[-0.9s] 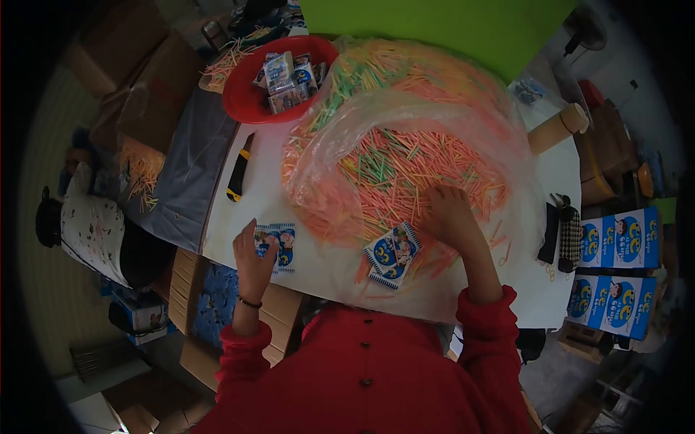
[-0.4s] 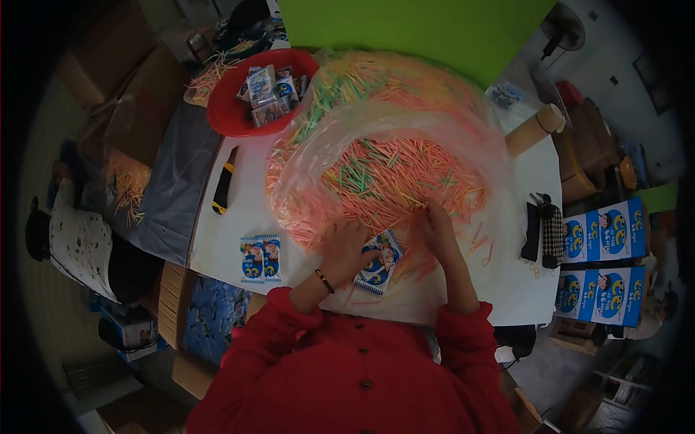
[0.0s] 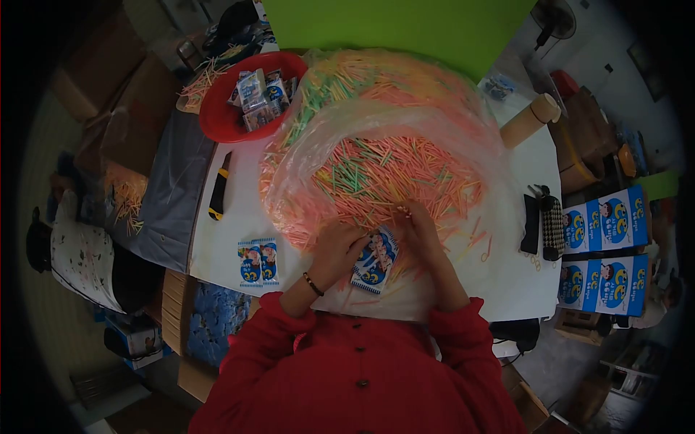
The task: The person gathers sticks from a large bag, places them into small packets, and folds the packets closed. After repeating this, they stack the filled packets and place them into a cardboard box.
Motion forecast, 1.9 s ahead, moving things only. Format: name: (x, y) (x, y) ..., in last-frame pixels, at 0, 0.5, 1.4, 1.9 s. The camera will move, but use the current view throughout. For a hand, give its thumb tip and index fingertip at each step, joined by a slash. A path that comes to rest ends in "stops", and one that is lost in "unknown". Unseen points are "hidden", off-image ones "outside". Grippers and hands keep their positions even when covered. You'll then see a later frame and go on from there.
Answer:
small blue and white packet: (374, 254) (360, 227) (360, 232) (361, 237)
small bunch of colored sticks: (404, 210) (412, 196) (417, 196) (383, 191)
left hand: (366, 244)/(363, 236) (339, 220)/(346, 217) (349, 225)/(358, 221) (350, 233)/(361, 228)
right hand: (402, 212)/(398, 207) (414, 194)/(415, 193) (415, 197)/(411, 194) (387, 191)/(388, 180)

